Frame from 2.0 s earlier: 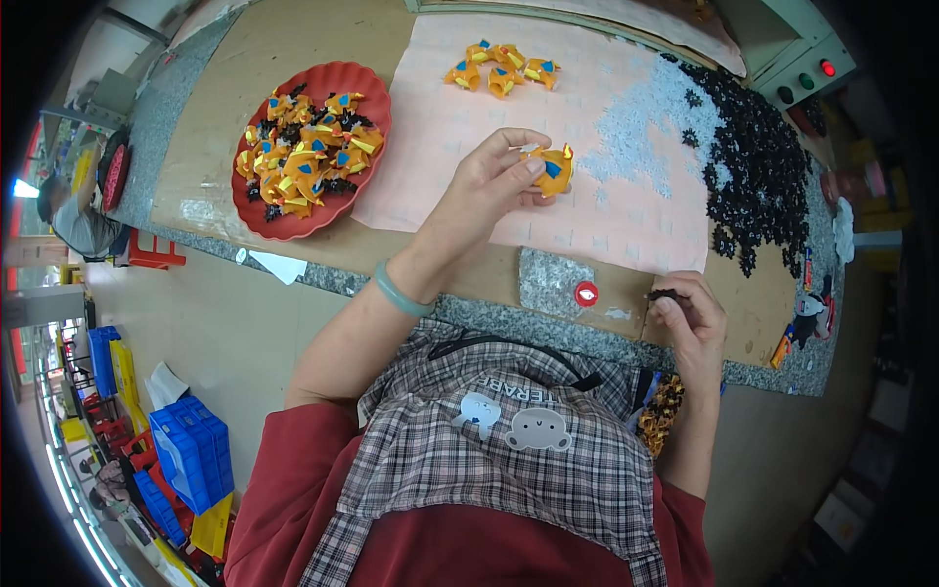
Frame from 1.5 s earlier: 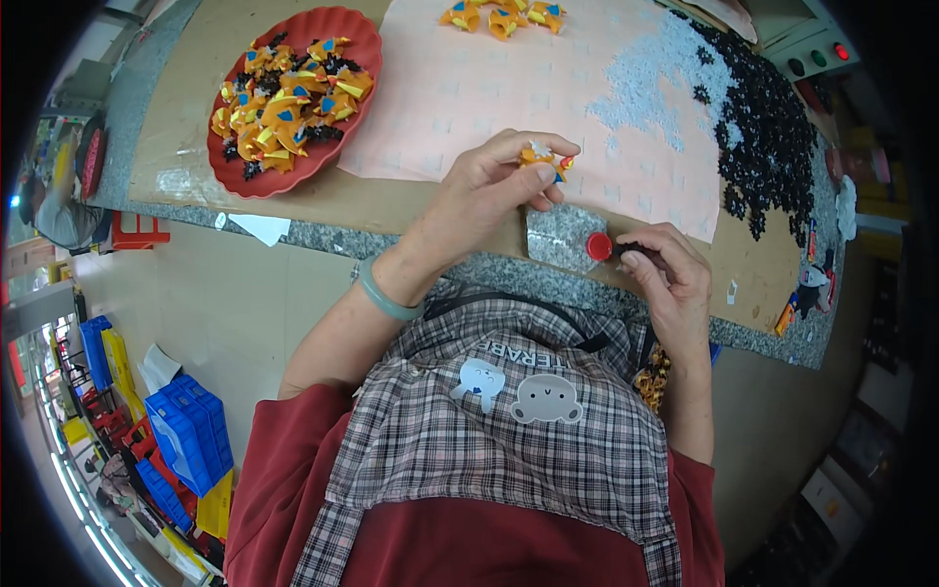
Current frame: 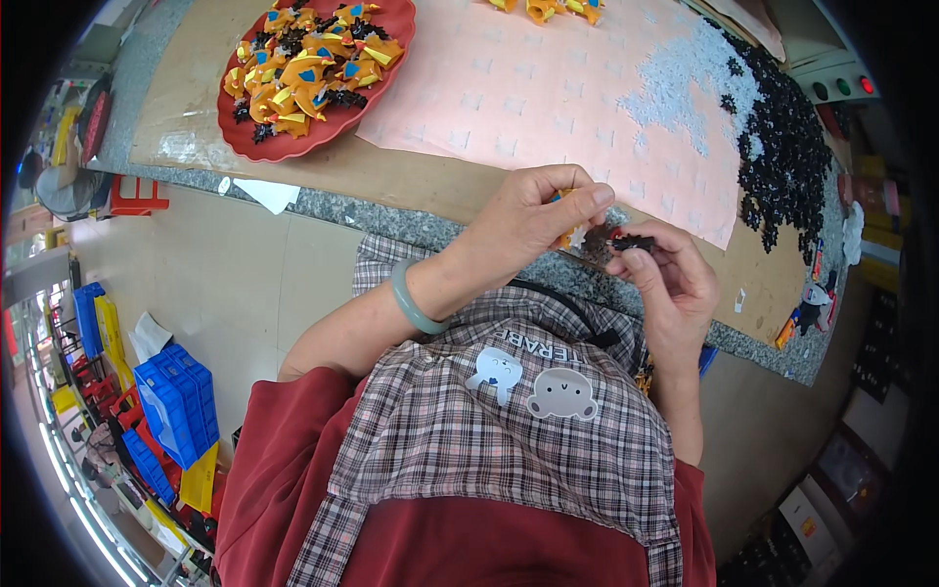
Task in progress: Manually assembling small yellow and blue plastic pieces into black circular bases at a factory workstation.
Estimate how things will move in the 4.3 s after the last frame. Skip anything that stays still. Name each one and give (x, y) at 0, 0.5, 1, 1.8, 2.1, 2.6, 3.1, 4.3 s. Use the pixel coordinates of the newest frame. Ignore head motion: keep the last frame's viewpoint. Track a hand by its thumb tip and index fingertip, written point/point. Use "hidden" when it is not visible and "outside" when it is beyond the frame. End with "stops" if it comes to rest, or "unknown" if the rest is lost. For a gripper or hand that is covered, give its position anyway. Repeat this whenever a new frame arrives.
yellow and blue plastic piece: (568, 217) (561, 222) (566, 209) (545, 193) (275, 25) hidden hidden hidden
black spiky circular base: (634, 244) (600, 254) (584, 260) (567, 241) hidden hidden hidden hidden
yellow and blue plastic piece: outside outside outside outside outside outside hidden (619, 209)
black spiky circular base: hidden hidden hidden hidden hidden hidden (741, 224) (669, 221)
left hand: (602, 196)/(603, 218) (606, 198)/(595, 227) (604, 205)/(585, 221) (582, 185)/(566, 195) (289, 36)/(293, 23) (515, 28)/outside (524, 14)/outside (648, 235)/(648, 223)
right hand: (628, 249)/(629, 234) (588, 263)/(600, 245) (588, 268)/(593, 243) (575, 253)/(580, 219) (682, 218)/(685, 202) (758, 240)/(760, 228) (751, 240)/(756, 220) (656, 236)/(662, 241)

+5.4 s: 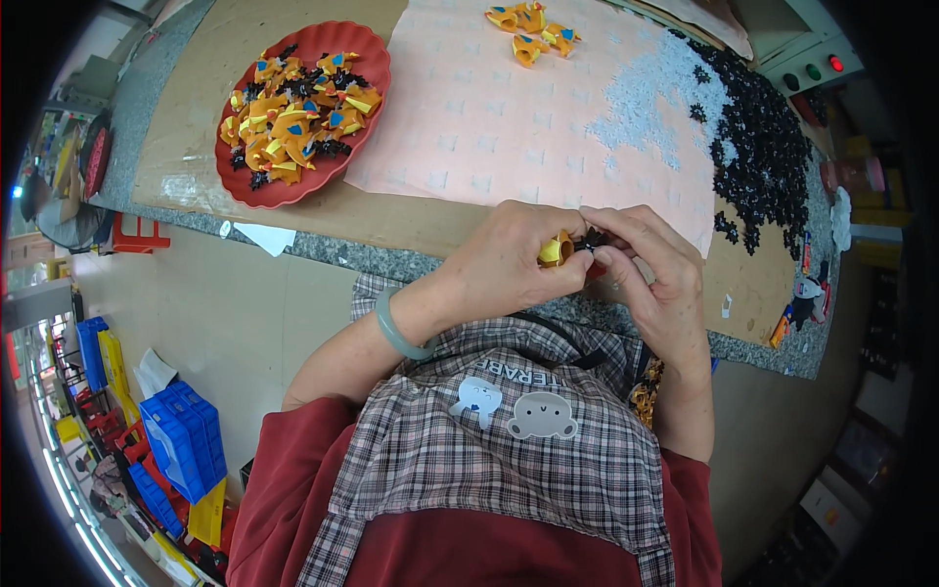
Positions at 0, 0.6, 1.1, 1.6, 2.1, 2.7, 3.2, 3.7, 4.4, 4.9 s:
yellow and blue plastic piece: (556, 249) (562, 205) (556, 221) (542, 222) (548, 233) (548, 259) (545, 257) (548, 242) (395, 133) (246, 78)
black spiky circular base: (593, 239) (647, 254) (629, 265) (611, 268) (620, 269) (614, 270) (582, 285) (570, 291) (459, 141) hidden
left hand: (579, 263)/(566, 245) (553, 190)/(584, 182) (551, 215)/(572, 196) (544, 236)/(574, 197) (552, 239)/(585, 212) (576, 222)/(581, 253) (583, 229)/(577, 262) (581, 238)/(569, 253) (417, 130)/(422, 109) (245, 73)/(245, 65)
right hand: (605, 246)/(598, 220) (651, 254)/(641, 236) (633, 267)/(626, 248) (622, 274)/(612, 255) (630, 275)/(622, 260) (609, 274)/(608, 260) (568, 295)/(578, 276) (573, 295)/(573, 272) (649, 255)/(653, 238) (724, 228)/(731, 211)

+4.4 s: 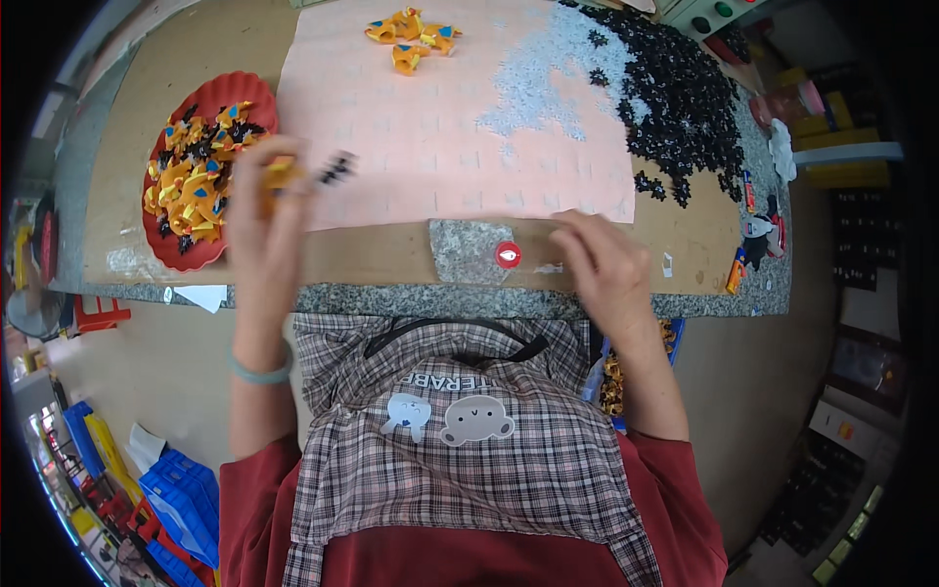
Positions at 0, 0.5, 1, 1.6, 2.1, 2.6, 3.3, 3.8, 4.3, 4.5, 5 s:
yellow and blue plastic piece: (282, 176) (145, 154) hidden hidden hidden hidden hidden hidden hidden hidden hidden
yellow and blue plastic piece: (408, 57) (408, 57) (408, 57) (408, 57) (413, 49) (413, 126) (431, 230) (444, 242) (453, 250) stops
black spiky circular base: hidden hidden (653, 190) (654, 199) (626, 201) (571, 236) (524, 252) (533, 251) (541, 246) (505, 266) (487, 280)
left hand: (295, 170)/(297, 148) (146, 149)/(147, 140) (199, 111)/(195, 95) (214, 171)/(185, 128) (408, 59)/(402, 35) (419, 136)/(422, 104) (433, 240)/(461, 197) (447, 247)/(480, 215) (464, 220)/(484, 237) (470, 218)/(478, 249) (477, 229)/(480, 251)
right hand: (563, 232)/(563, 214) (650, 184)/(653, 166) (647, 190)/(659, 186) (651, 197)/(651, 186) (630, 204)/(628, 193) (575, 241)/(569, 229) (535, 256)/(522, 241) (541, 252)/(530, 240) (533, 260)/(527, 241) (497, 275)/(496, 255) (483, 287)/(482, 266)

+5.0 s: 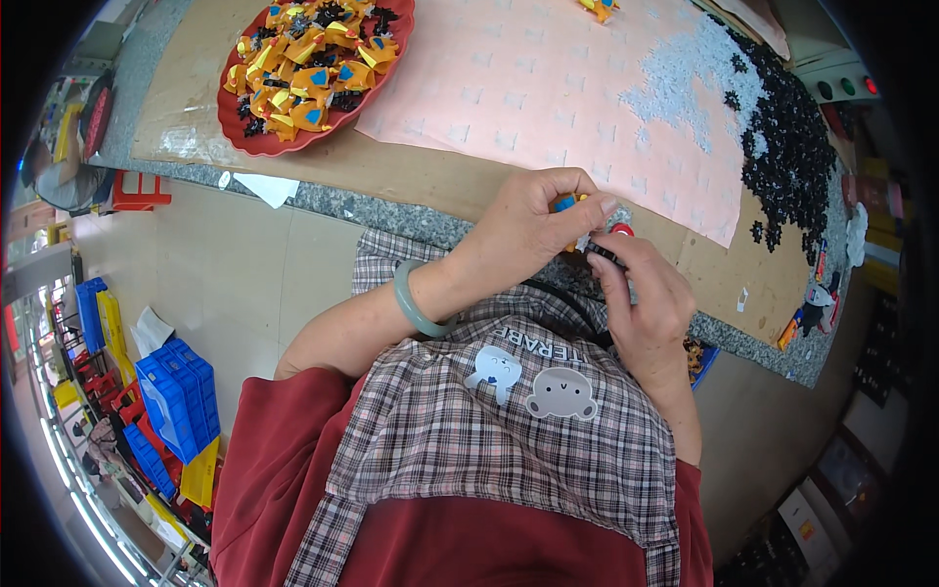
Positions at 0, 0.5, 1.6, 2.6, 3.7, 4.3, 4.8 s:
yellow and blue plastic piece: outside outside outside (549, 9) (587, 152) (601, 222) (590, 206)
black spiky circular base: hidden hidden (757, 233) (751, 261) (711, 249) (657, 240) (669, 234)
left hand: (612, 201)/(604, 223) (614, 201)/(597, 209) outside (546, 17)/outside (599, 168)/(624, 146) (645, 243)/(637, 255) (621, 223)/(625, 218)
right hand: (595, 260)/(605, 240) (601, 261)/(610, 236) (760, 246)/(763, 228) (748, 257)/(760, 255) (716, 257)/(716, 244) (675, 242)/(677, 210) (669, 243)/(667, 221)

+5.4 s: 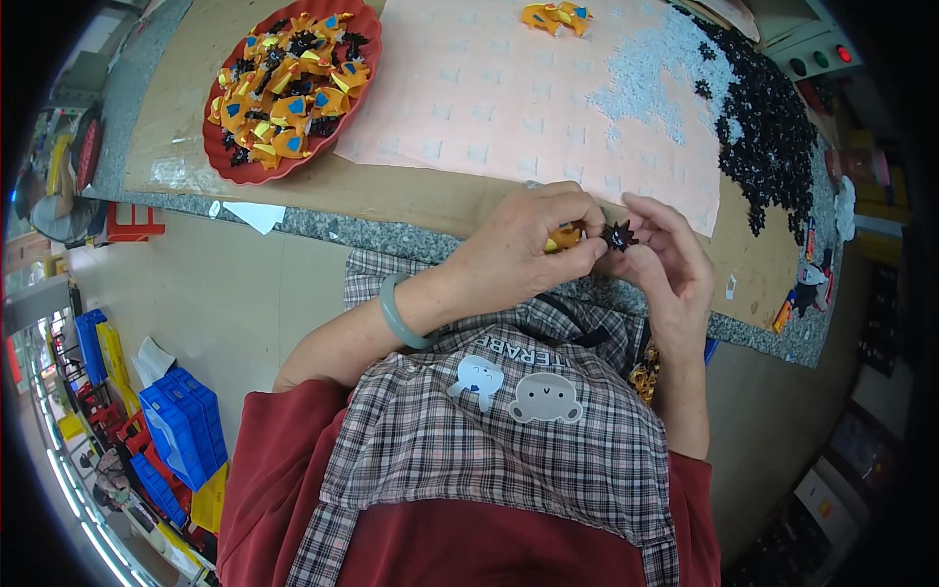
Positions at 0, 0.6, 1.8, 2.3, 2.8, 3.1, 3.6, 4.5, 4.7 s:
yellow and blue plastic piece: (563, 238) (554, 209) (550, 228) (542, 224) (552, 211) (544, 208) hidden hidden hidden
black spiky circular base: (618, 236) (626, 242) (625, 244) (585, 253) (576, 261) (566, 253) hidden hidden hidden
yellow and blue plastic piece: (540, 18) (540, 18) (540, 18) (540, 18) (540, 18) (540, 18) (540, 18) (524, 25) (528, 50)
left hand: (599, 249)/(589, 243) (557, 207)/(587, 190) (572, 193)/(587, 209) (580, 198)/(580, 223) (587, 211)/(578, 221) (575, 202)/(567, 209) (334, 49)/(317, 30) (519, 36)/outside (522, 65)/(530, 21)
right hand: (630, 240)/(638, 200) (628, 249)/(623, 229) (615, 247)/(610, 231) (568, 262)/(576, 240) (571, 271)/(578, 249) (571, 260)/(572, 236) (637, 243)/(643, 209) (756, 239)/(766, 231) (753, 224)/(769, 217)

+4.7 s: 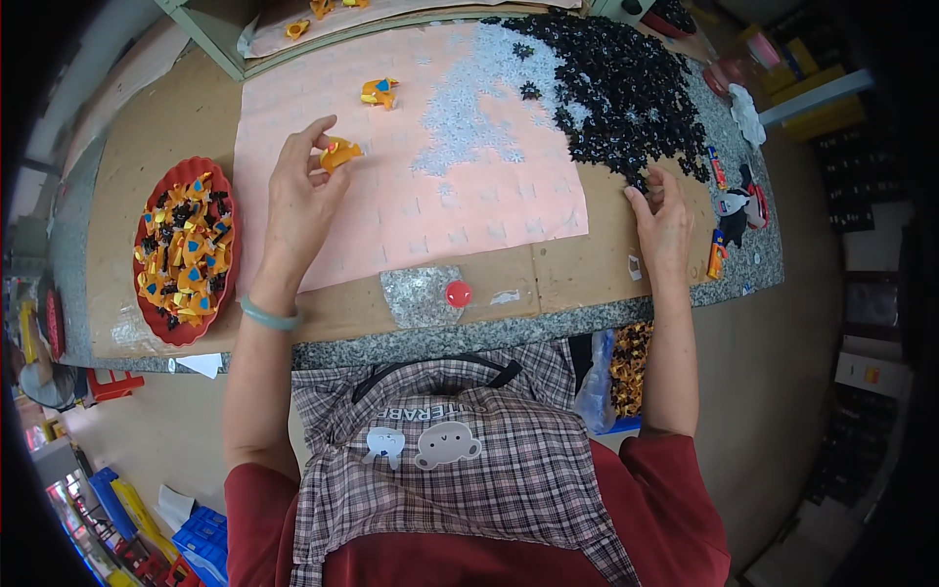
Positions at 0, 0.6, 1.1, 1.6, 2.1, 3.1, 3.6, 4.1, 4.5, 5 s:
yellow and blue plastic piece: (339, 153) (421, 264) (448, 317) (421, 287) (393, 278) (403, 281) (399, 285) (401, 288) (407, 298) (406, 300)
black spiky circular base: (638, 183) (570, 217) (488, 288) (467, 283) (493, 279) (483, 288) (503, 266) (499, 280) (504, 282) (457, 300)
left hand: (344, 165)/(336, 121) (436, 262)/(454, 239) (466, 271)/(481, 285) (465, 294)/(461, 286) (395, 278)/(413, 256) (397, 270)/(429, 246) (399, 272)/(431, 254) (400, 261)/(433, 260) (407, 261)/(438, 262) (417, 260)/(439, 279)
right hand: (640, 190)/(653, 173) (562, 234)/(571, 196) (485, 301)/(477, 270) (486, 292)/(479, 258) (497, 280)/(490, 268) (487, 290)/(482, 280) (501, 270)/(495, 264) (498, 286)/(497, 272) (501, 289)/(500, 275) (452, 309)/(444, 292)

